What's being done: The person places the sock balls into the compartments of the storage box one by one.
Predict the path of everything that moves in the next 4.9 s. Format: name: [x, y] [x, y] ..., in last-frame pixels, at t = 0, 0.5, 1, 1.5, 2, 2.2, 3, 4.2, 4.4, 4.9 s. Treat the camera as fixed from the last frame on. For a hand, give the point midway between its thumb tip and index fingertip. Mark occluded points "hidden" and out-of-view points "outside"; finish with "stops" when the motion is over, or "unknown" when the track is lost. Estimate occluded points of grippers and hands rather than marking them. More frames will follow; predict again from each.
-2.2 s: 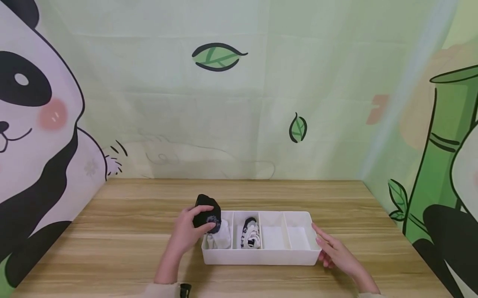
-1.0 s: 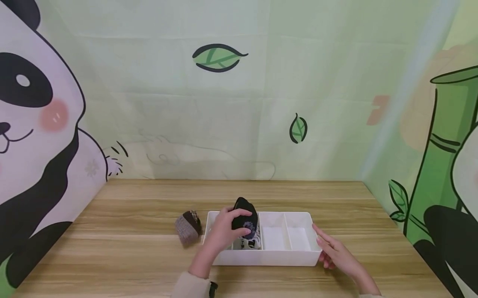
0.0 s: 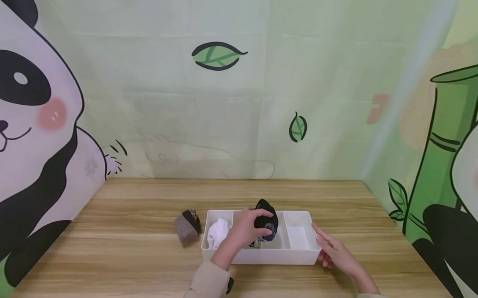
black sock ball: [266, 220] [272, 222] [273, 234] stops
left hand: [267, 218] [273, 219] [271, 218] [266, 216] [266, 220] [264, 220] [245, 216] [220, 213] [217, 214] [205, 213]

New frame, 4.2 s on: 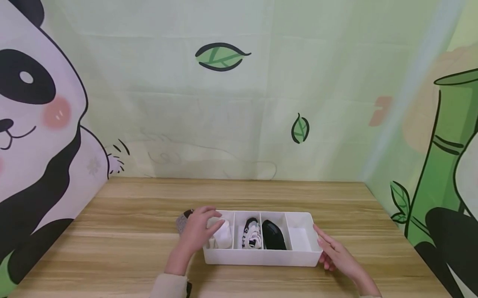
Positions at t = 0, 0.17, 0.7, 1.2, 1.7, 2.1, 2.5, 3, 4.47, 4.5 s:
left hand: [222, 213] [219, 214] [207, 213] [198, 213] stops

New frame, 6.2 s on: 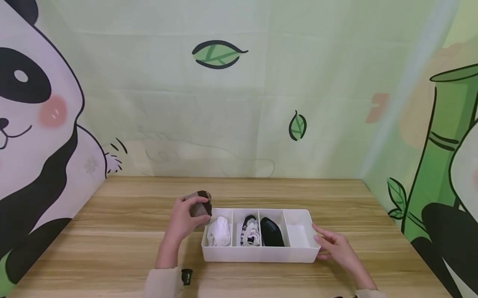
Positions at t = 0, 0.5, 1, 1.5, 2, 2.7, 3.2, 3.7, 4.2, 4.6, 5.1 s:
gray and brown sock ball: [199, 206] [209, 205] [219, 207] [230, 206] [244, 208] [265, 212] [279, 214] [293, 214] [298, 219] [298, 233] [298, 233]
left hand: [208, 205] [217, 204] [227, 207] [237, 207] [249, 208] [269, 212] [283, 214] [295, 215] [299, 218] [296, 218] [292, 215]

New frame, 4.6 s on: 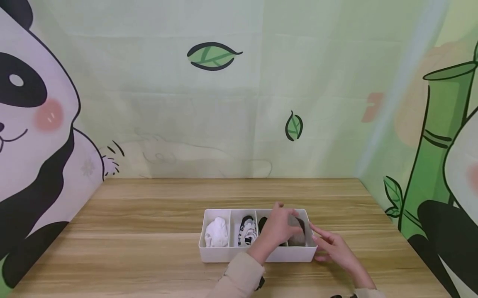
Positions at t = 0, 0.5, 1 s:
left hand: [293, 217] [289, 215] [282, 214]

